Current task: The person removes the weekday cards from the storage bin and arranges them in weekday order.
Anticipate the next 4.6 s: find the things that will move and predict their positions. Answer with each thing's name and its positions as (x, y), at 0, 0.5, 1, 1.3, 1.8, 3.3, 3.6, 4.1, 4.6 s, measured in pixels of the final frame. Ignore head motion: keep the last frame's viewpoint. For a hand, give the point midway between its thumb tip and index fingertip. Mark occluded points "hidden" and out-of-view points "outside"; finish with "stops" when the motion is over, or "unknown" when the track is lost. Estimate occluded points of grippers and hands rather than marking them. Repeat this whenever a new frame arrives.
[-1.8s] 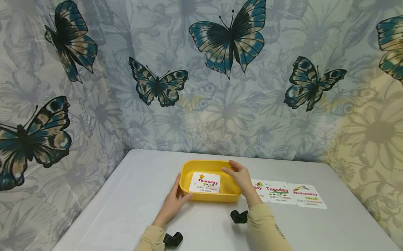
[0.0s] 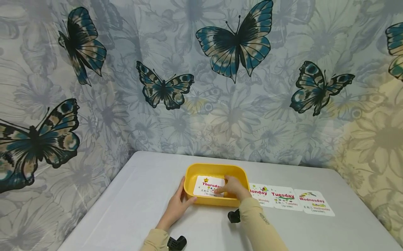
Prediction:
white Thursday card: (209, 186) (209, 186) (210, 186) (212, 185) (212, 183) (227, 183) (236, 193) (250, 214) (260, 223)
right hand: (225, 184) (225, 186) (225, 187) (226, 185) (227, 178) (246, 176) (255, 185) (267, 202) (276, 213)

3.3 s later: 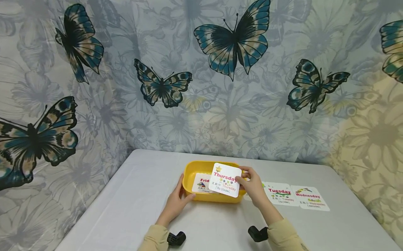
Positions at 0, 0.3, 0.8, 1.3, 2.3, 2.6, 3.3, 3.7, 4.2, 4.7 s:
white Thursday card: (225, 180) (234, 190) (246, 208) (256, 217) (257, 218) (257, 216) (255, 214) (255, 216) (260, 214) (260, 214)
right hand: (244, 173) (252, 181) (264, 198) (274, 208) (276, 211) (276, 210) (276, 209) (276, 209) (275, 198) (260, 183)

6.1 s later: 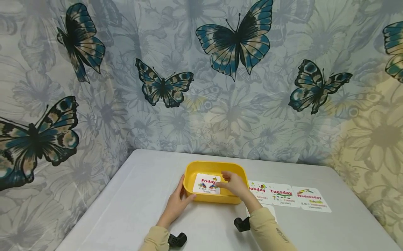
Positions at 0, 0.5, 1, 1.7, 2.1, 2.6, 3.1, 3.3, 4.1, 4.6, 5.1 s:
white Friday card: (207, 184) (207, 184) (207, 184) (207, 184) (208, 184) (210, 182) (215, 177) (215, 177) (218, 176) (235, 187) (263, 198)
right hand: (224, 179) (221, 181) (222, 181) (221, 182) (220, 185) (223, 182) (229, 173) (229, 171) (234, 171) (252, 180) (279, 193)

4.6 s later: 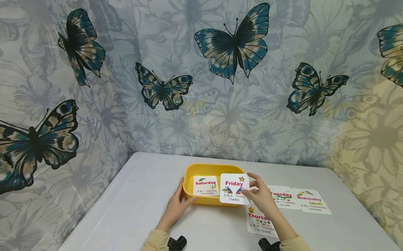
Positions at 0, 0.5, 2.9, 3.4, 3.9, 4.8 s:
white Friday card: (234, 189) (263, 200) hidden hidden (292, 223) (292, 223)
right hand: (251, 182) (279, 195) unknown

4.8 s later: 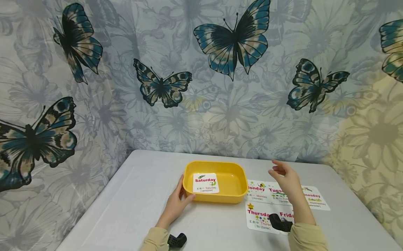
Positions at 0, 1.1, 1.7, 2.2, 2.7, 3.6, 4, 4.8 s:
right hand: (277, 165) (222, 167) (215, 175) (216, 180) (218, 181) (217, 183) (218, 185) (221, 179)

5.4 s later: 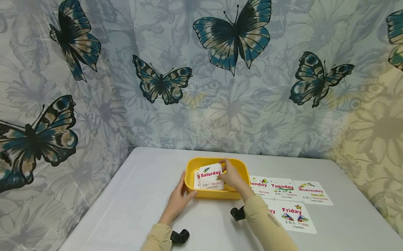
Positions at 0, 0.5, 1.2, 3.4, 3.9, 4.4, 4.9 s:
white Saturday card: (211, 176) (219, 173) (266, 197) hidden hidden (322, 219) (322, 219)
right hand: (224, 171) (235, 169) (285, 191) unknown

